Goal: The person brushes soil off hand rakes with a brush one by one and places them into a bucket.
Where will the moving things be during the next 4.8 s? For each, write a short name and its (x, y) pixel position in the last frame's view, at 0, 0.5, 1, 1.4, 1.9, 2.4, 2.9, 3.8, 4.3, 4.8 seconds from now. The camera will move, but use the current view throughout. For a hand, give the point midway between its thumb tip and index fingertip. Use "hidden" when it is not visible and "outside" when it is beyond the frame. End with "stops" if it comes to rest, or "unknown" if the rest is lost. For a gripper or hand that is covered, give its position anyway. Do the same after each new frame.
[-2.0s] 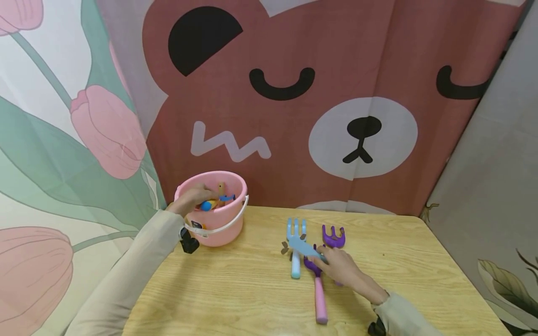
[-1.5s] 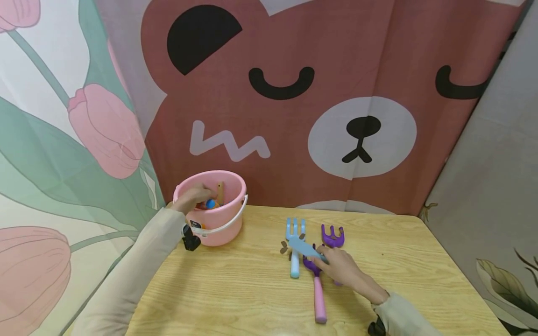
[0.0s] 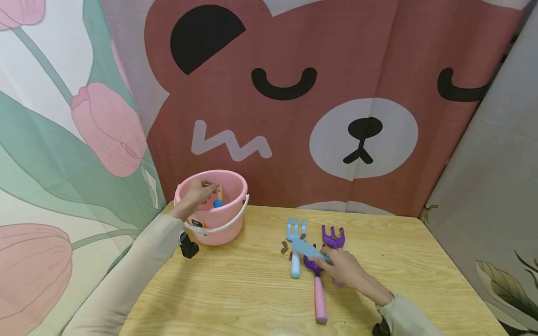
light blue brush: (309, 250) (312, 249) (315, 250) (319, 250) (321, 249) stops
left hand: (219, 188) (223, 187) (232, 188) (236, 191) (248, 200) (257, 214) (264, 232) (276, 252) (285, 258) (296, 260)
right hand: (320, 262) (324, 262) (326, 262) (329, 260) (333, 260) (333, 257) (333, 257) (334, 258) (335, 263) (333, 258)

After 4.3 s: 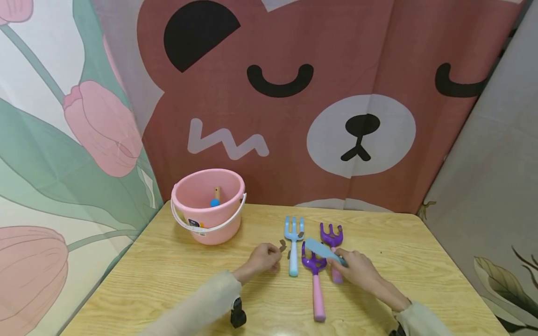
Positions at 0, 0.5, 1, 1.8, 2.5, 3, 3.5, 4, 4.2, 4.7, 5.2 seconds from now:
light blue hand rake: (294, 244) (294, 244) (294, 244) (294, 244) (292, 243) (290, 243) (288, 244) (288, 244) (287, 245) stops
left hand: (283, 257) (293, 258) (295, 264) (295, 266) (293, 259) (294, 253) stops

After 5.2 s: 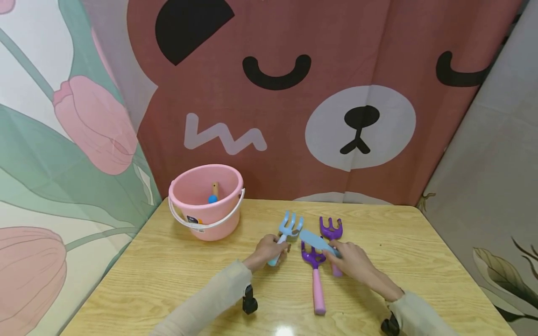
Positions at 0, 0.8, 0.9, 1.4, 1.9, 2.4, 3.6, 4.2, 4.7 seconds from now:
light blue hand rake: (282, 238) (277, 241) (275, 241) (274, 242) (272, 243) (271, 243) (267, 243) stops
light blue brush: (318, 242) (311, 239) (308, 236) (297, 234) (302, 235) (289, 234) (300, 231) stops
left hand: (290, 248) (283, 249) (282, 250) (280, 252) (278, 254) (277, 254) (272, 253) stops
right hand: (328, 251) (320, 250) (318, 247) (307, 243) (312, 244) (299, 242) (310, 239) stops

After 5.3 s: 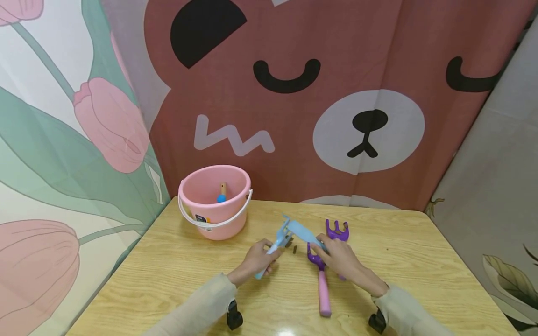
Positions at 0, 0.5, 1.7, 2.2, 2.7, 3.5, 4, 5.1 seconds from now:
light blue hand rake: (275, 245) (277, 246) (279, 248) (275, 246) (269, 238) (266, 226) (263, 214) (236, 187)
light blue brush: (304, 234) (299, 232) (295, 238) (315, 231) (315, 234) stops
left hand: (281, 252) (284, 253) (287, 255) (283, 253) (278, 245) (274, 230) (271, 217) (242, 191)
right hand: (315, 244) (310, 245) (308, 249) (324, 245) (325, 249) stops

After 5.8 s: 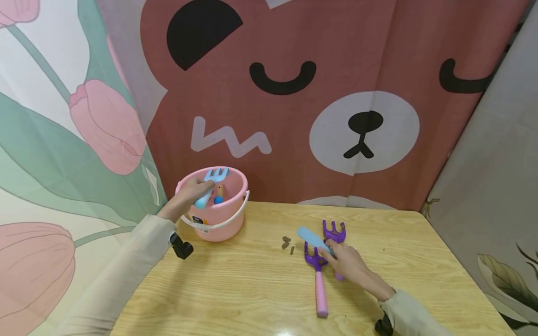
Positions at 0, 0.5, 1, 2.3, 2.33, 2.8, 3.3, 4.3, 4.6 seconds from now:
light blue brush: (314, 240) (313, 240) (314, 241) (314, 242) (314, 242) (315, 243) (317, 243) (324, 234) (319, 241)
right hand: (325, 253) (323, 253) (324, 253) (324, 253) (324, 253) (324, 253) (326, 255) (332, 246) (324, 248)

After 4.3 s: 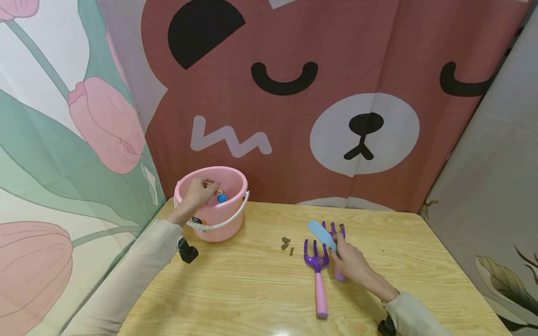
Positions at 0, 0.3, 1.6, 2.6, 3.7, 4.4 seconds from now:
light blue brush: (324, 235) (319, 242) (326, 243) (331, 242) (334, 244) (339, 245)
left hand: (220, 185) (222, 186) (238, 198) (255, 216) (275, 236) (289, 254)

